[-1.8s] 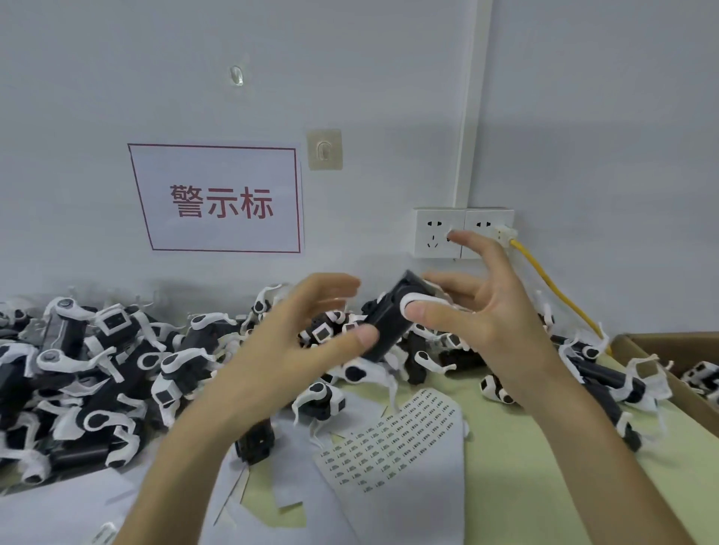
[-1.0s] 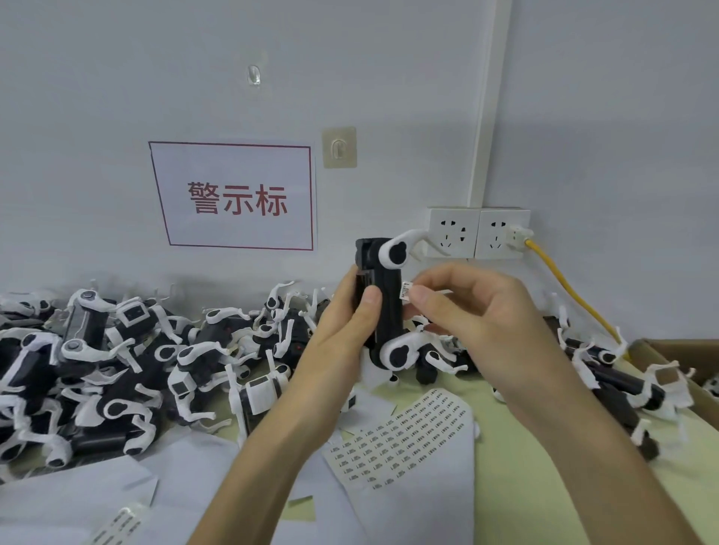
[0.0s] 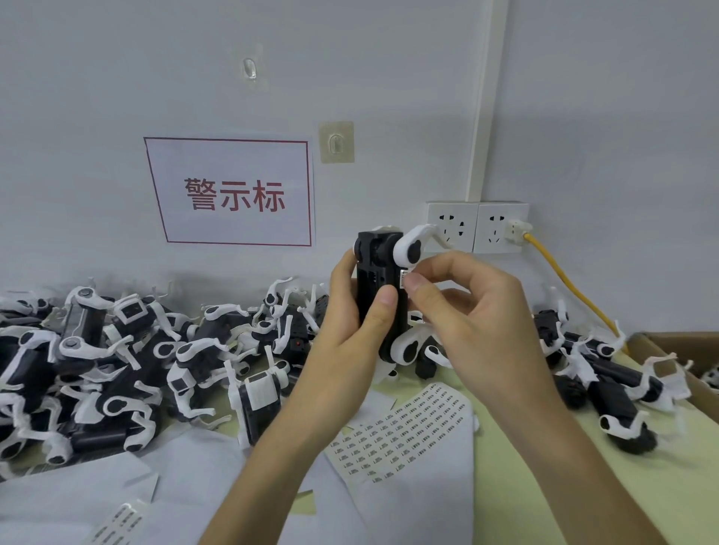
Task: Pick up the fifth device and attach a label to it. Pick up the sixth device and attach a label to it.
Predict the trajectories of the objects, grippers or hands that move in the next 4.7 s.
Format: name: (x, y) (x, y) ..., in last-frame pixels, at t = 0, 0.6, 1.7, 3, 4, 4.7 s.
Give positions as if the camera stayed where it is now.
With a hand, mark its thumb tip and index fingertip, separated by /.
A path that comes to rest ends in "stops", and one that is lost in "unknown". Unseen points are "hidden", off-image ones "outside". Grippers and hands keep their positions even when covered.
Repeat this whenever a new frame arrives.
black and white robot dog toy: (382, 294) (381, 289) (405, 312) (446, 376) hidden hidden
left hand: (390, 290)/(379, 238) (391, 286)/(378, 232) (403, 298)/(428, 264) (430, 354)/(440, 344) (416, 477)/(416, 422) (331, 394)/(343, 367)
right hand: (406, 270)/(407, 281) (407, 270)/(409, 282) (418, 289)/(425, 301) (486, 329)/(462, 345) (454, 395)/(454, 371) (401, 413)/(389, 399)

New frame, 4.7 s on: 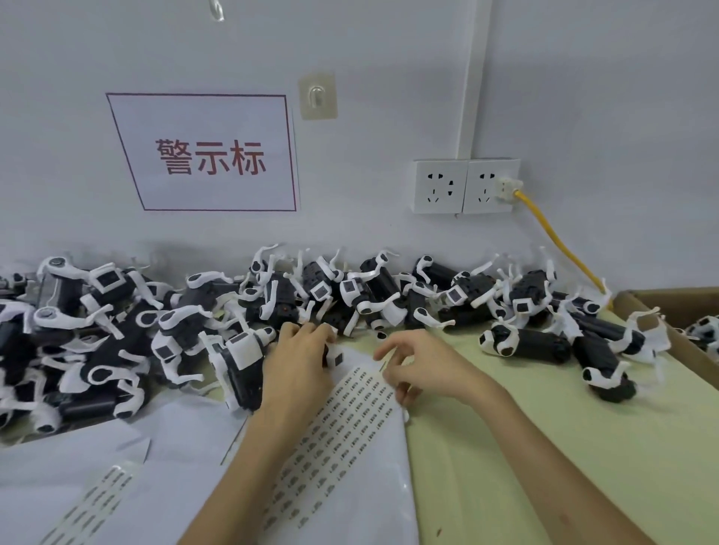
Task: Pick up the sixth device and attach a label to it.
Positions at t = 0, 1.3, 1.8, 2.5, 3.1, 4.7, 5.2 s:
black and white robot dog toy: (315, 355) (337, 246) (361, 261) (297, 295) (282, 303) (290, 293) (231, 267)
label sheet with white backing paper: (343, 438) (343, 438) (343, 438) (343, 438) (371, 365) (374, 357) (274, 367)
left hand: (320, 357)/(332, 330) (282, 240)/(345, 242) (348, 226)/(392, 229) (314, 261)/(315, 258) (331, 294)/(329, 285) (331, 289)/(324, 270) unknown
right hand: (389, 372)/(377, 360) (345, 294)/(353, 227) (376, 251)/(384, 212) (373, 364)/(382, 365) (384, 279)/(388, 269) (382, 268)/(380, 265) (389, 256)/(384, 232)

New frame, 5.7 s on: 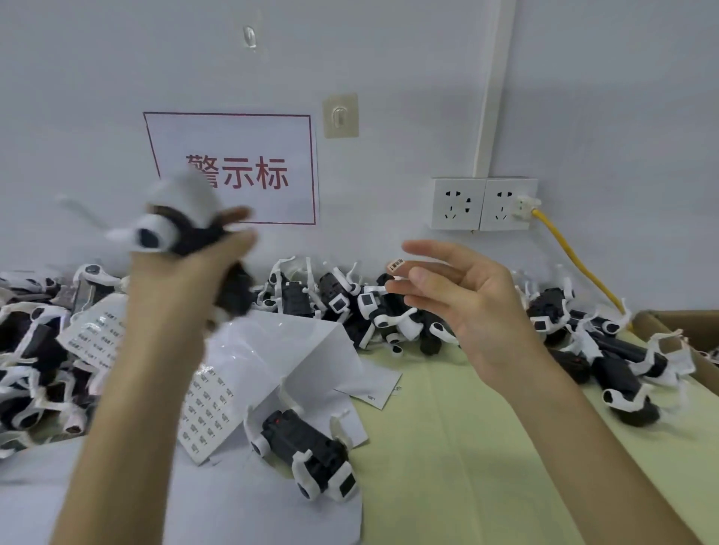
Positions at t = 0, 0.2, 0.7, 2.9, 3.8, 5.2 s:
black and white robot dog toy: (200, 247) (324, 256) (322, 277) (350, 295) (321, 283) (392, 311)
left hand: (260, 227)/(256, 209) (377, 268)/(348, 233) (364, 257)/(359, 239) (403, 296)/(389, 279) (285, 227)/(313, 242) (432, 335)/(433, 288)
right hand: (410, 270)/(403, 245) (408, 269)/(396, 223) (385, 271)/(387, 257) (396, 292)/(404, 289) (357, 302)/(384, 251) (404, 275)/(434, 223)

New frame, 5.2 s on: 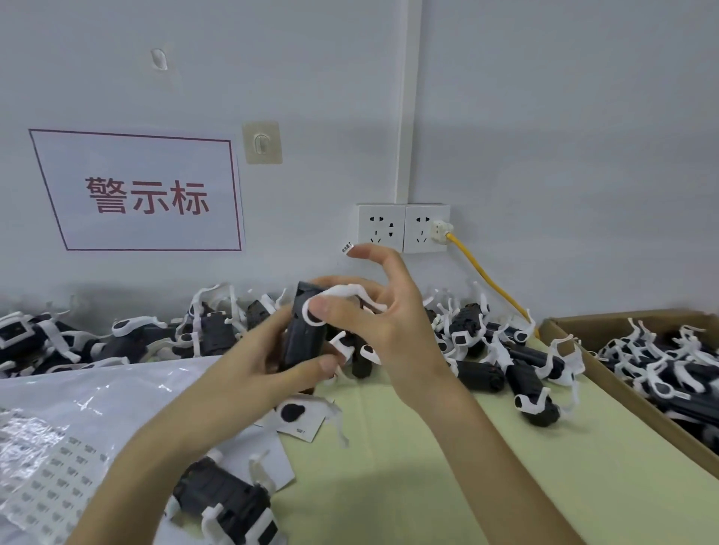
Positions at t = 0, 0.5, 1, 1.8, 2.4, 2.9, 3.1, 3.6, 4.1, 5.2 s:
black and white robot dog toy: (303, 343) (284, 316) (292, 309) (291, 308) (296, 307) (311, 313) (312, 318) (310, 329) (292, 334) (326, 376)
left hand: (342, 364)/(345, 316) (333, 323)/(309, 303) (327, 321)/(306, 307) (322, 323)/(298, 307) (324, 325)/(304, 300) (344, 332)/(337, 307) (339, 341)/(344, 300) (326, 293)/(337, 310) (303, 307)/(322, 324) (356, 378)/(349, 377)
right hand: (313, 306)/(344, 252) (314, 296)/(317, 304) (314, 298)/(312, 305) (316, 297)/(314, 303) (315, 299)/(325, 316) (318, 292)/(334, 314) (322, 295)/(333, 312) (324, 304)/(339, 323) (363, 296)/(382, 309) (354, 376)/(337, 331)

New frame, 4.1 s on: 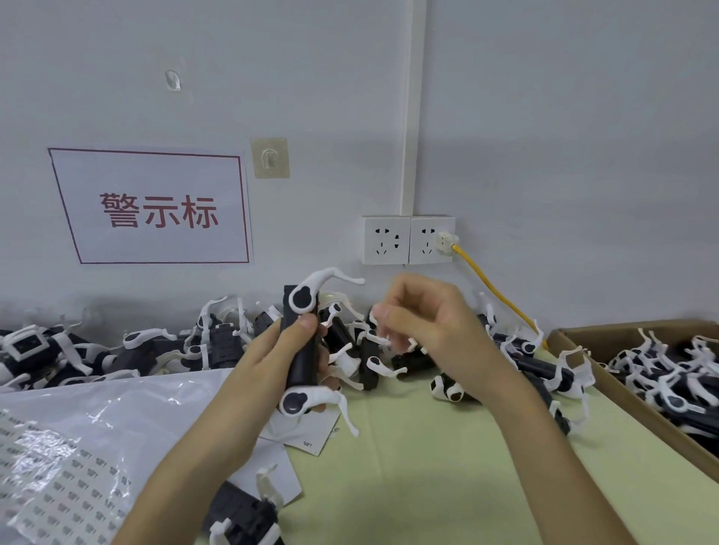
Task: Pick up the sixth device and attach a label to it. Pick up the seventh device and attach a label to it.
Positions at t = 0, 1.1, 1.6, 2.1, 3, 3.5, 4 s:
black and white robot dog toy: (301, 348) (334, 391) (342, 408) (519, 282) hidden hidden hidden
black and white robot dog toy: hidden hidden hidden hidden (333, 347) (348, 310) (324, 347)
left hand: (312, 322)/(330, 338) (364, 393)/(357, 391) (369, 412)/(362, 406) (303, 343)/(309, 306) (240, 381)/(226, 358) (249, 337)/(259, 322) (291, 311)/(338, 339)
right hand: (371, 310)/(390, 323) (362, 391)/(345, 345) (369, 416)/(361, 370) (551, 294)/(514, 304) (294, 368)/(316, 322) (359, 277)/(360, 288) (334, 292)/(320, 309)

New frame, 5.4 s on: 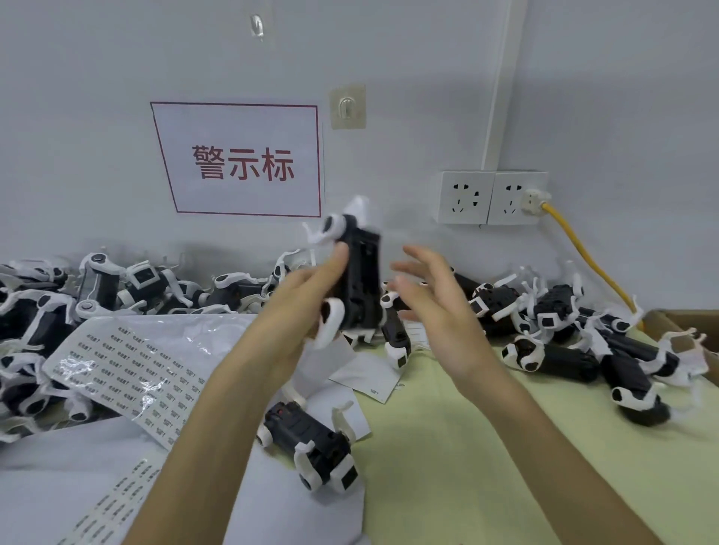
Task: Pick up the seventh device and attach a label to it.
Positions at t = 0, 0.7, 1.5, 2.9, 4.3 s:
black and white robot dog toy: (354, 275) (222, 243) (276, 271) (332, 273) (322, 265)
label sheet with white backing paper: (163, 374) (140, 367) (381, 229) (438, 253) (425, 265)
left hand: (348, 245)/(378, 285) (237, 205)/(245, 217) (307, 249)/(324, 233) (379, 268)/(394, 232) (370, 282)/(375, 246)
right hand: (392, 277)/(394, 252) (284, 327)/(312, 335) (521, 228)/(519, 213) (401, 259)/(403, 250) (439, 237)/(437, 236)

